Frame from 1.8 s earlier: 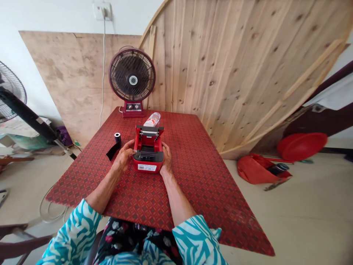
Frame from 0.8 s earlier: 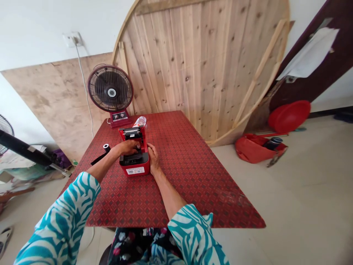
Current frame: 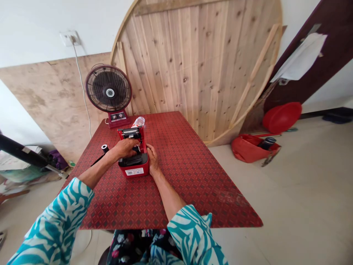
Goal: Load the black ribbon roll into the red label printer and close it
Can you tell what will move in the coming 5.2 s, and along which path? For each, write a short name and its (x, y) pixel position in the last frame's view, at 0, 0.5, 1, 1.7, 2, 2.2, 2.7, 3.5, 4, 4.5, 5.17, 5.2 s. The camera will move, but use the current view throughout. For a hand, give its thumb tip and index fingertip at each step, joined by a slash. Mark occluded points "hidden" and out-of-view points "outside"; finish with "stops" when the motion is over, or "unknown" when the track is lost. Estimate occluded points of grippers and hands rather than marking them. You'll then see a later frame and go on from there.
black ribbon roll: (105, 149) (105, 149) (105, 149) (106, 152) (121, 146) (131, 147) (133, 151) (134, 154) (134, 154) (131, 154) hidden hidden
black ribbon roll: (135, 149) (113, 139) (116, 147) stops
left hand: (134, 153)/(140, 149) (112, 141)/(114, 135) (112, 143)/(111, 139) (108, 154)/(105, 151) (120, 152)/(118, 145) (131, 151)/(132, 146) (134, 152)/(137, 151) (132, 156)/(135, 157) (132, 167)/(135, 168) (131, 171)/(137, 168) (119, 153)/(120, 149) (120, 152)/(120, 148)
right hand: (148, 149)/(145, 145) (148, 149)/(146, 145) (148, 149)/(146, 146) (148, 149)/(146, 145) (148, 148)/(146, 145) (148, 148)/(145, 145) (148, 148)/(145, 144) (148, 149)/(145, 145) (148, 150)/(146, 146) (148, 130)/(142, 133) (145, 146)/(145, 142) (146, 146)/(145, 142)

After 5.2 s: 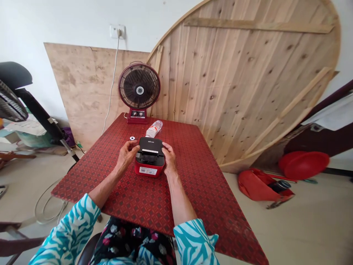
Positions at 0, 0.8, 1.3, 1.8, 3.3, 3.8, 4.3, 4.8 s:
left hand: (138, 146)/(137, 143) (141, 149)/(139, 141) (125, 138)/(123, 135) (137, 149)/(135, 145) unknown

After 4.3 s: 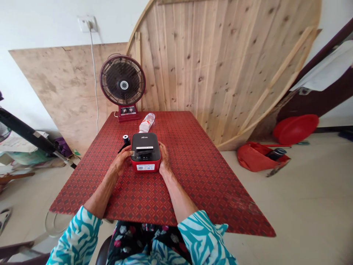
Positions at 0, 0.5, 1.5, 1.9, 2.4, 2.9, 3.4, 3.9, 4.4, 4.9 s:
black ribbon roll: hidden (145, 150) (144, 146) (145, 145) (113, 131) (116, 143) stops
black ribbon roll: (126, 140) (126, 140) (126, 140) (126, 140) (126, 140) (126, 140) (126, 138) (134, 138) (146, 145) (146, 147)
left hand: (132, 153)/(134, 147) (133, 154)/(133, 147) (145, 147)/(147, 148) (145, 147)/(149, 144) (116, 133)/(114, 128) (118, 139)/(117, 135) (125, 140)/(126, 137) (133, 142)/(134, 134) (145, 148)/(149, 147) (147, 145)/(149, 146)

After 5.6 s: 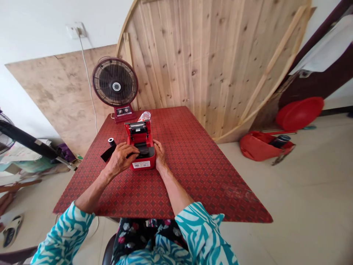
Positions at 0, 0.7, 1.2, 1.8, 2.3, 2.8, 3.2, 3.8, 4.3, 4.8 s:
black ribbon roll: (141, 147) (136, 145) (136, 145) (136, 145) (136, 145) (136, 145) (136, 145) (136, 145) (141, 142) (143, 139)
left hand: (138, 154)/(139, 154) (135, 165)/(140, 161) (131, 158)/(134, 153) (130, 147)/(128, 139) (129, 154)/(130, 141) (128, 154)/(129, 143) (129, 154)/(128, 143) (129, 149)/(130, 141) (140, 147)/(144, 143) (137, 144)/(140, 138)
right hand: (155, 144)/(152, 141) (153, 126)/(149, 124) (151, 140)/(151, 138) (151, 141)/(152, 136) stops

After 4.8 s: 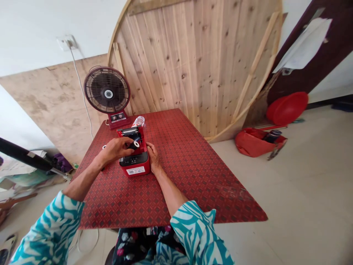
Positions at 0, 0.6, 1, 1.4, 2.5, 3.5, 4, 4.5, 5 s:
black ribbon roll: (104, 148) (104, 148) (104, 148) (104, 148) (132, 147) (134, 150) stops
black ribbon roll: (133, 145) (113, 141) (115, 142) stops
left hand: (131, 150)/(134, 144) (113, 143)/(113, 139) (116, 143)/(112, 142) (104, 147)/(104, 143) (132, 150)/(136, 147) (134, 153)/(138, 149) (130, 158)/(132, 154) (131, 160)/(134, 160) (131, 169)/(134, 166)
right hand: (148, 147)/(145, 143) (148, 147)/(146, 144) (148, 147)/(146, 144) (148, 147)/(146, 144) (148, 147)/(145, 143) (148, 147)/(145, 143) (148, 147)/(145, 143) (148, 147)/(146, 144) (144, 133)/(141, 132)

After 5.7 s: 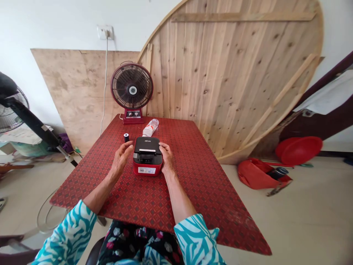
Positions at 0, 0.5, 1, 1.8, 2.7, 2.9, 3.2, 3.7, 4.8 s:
black ribbon roll: (148, 151) (148, 151) (148, 151) (148, 151) (147, 150) (148, 149) (152, 147) (116, 140) (120, 144)
left hand: (133, 148)/(134, 144) (138, 149)/(136, 141) (136, 153)/(138, 143) (136, 155)/(137, 143) (149, 152)/(151, 152) (148, 153)/(152, 152) (150, 150)/(155, 147) (119, 141)/(115, 135) (127, 135)/(125, 132)

